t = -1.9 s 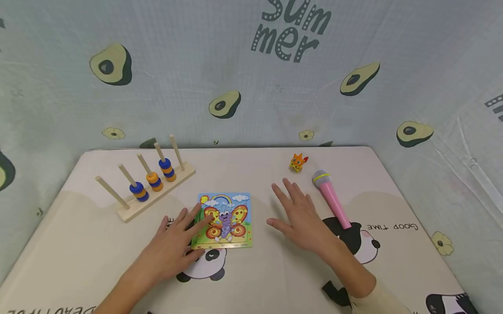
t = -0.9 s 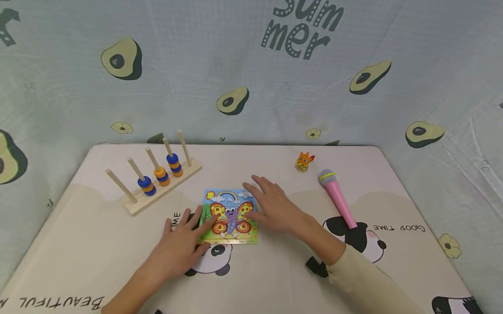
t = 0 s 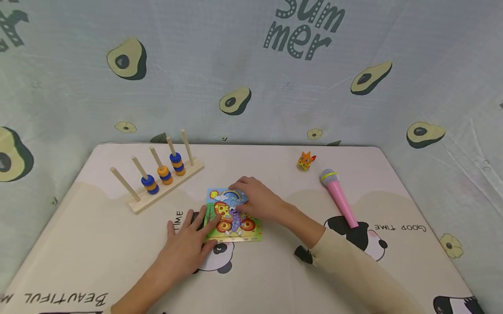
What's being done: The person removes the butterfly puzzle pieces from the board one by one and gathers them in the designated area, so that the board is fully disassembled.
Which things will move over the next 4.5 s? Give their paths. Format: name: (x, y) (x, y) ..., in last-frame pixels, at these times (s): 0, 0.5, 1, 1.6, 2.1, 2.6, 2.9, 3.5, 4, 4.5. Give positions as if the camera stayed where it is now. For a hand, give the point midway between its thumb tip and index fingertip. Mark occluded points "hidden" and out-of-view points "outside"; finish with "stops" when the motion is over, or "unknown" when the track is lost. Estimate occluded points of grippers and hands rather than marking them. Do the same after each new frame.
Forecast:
sun puzzle piece: (219, 196) (218, 196) (219, 197) (219, 196) (219, 196) (222, 194) (230, 192) (255, 188) (270, 189) (273, 191)
right hand: (228, 200) (216, 198) (214, 198) (213, 198) (212, 199) (217, 196) (224, 195) (251, 189) (266, 190) (269, 191)

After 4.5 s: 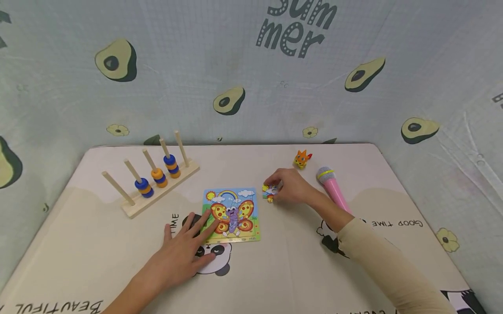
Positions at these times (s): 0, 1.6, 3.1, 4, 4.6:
right hand: (266, 191) (260, 191) (224, 201) stops

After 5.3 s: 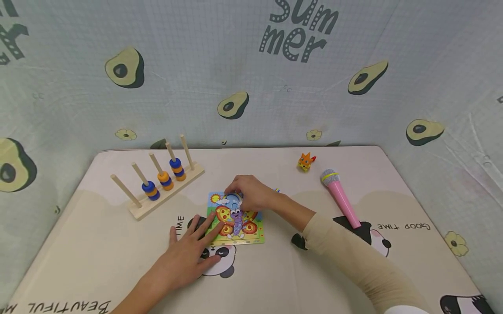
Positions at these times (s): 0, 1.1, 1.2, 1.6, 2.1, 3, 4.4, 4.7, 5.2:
rainbow puzzle piece: (233, 200) (238, 198) (241, 199) (250, 197) (262, 193) (286, 191) (291, 193) stops
right hand: (229, 202) (234, 202) (236, 201) (244, 200) (258, 195) (283, 190) (289, 194) (289, 194) (278, 191)

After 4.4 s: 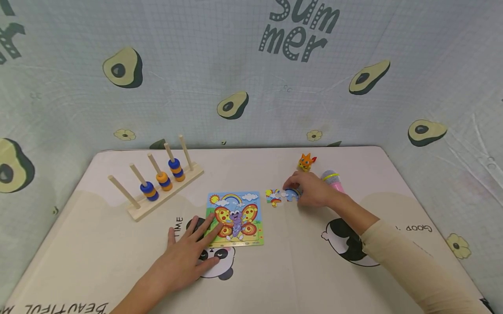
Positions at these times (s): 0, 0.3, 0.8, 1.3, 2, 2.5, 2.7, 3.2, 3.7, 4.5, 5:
right hand: (289, 195) (289, 195) (278, 192) (258, 199) (244, 208) (244, 211) (244, 211) (244, 210) (242, 204) (242, 203) (246, 200)

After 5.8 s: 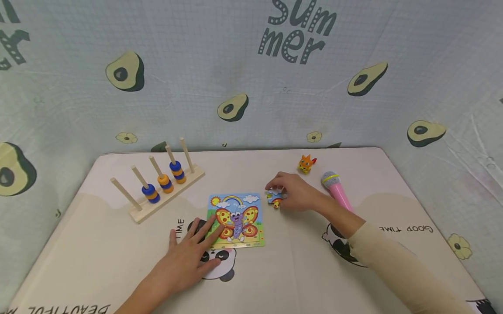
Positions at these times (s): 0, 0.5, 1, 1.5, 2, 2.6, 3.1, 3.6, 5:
cloud and wing tip puzzle piece: (275, 196) (288, 196) (300, 195) (307, 194) (309, 195) stops
right hand: (270, 197) (283, 196) (294, 194) (300, 195) (304, 194) (305, 195) (305, 196) (305, 196) (241, 207)

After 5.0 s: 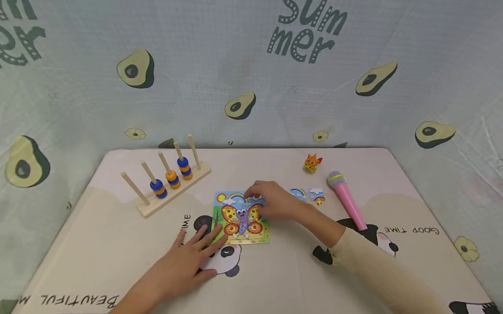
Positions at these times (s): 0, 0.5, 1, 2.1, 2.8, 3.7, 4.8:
yellow wing and grass puzzle piece: (226, 213) (226, 213) (226, 213) (225, 213) (225, 212) (250, 211) (281, 212)
right hand: (247, 204) (223, 215) (221, 217) (219, 218) (218, 218) (241, 215) (275, 214)

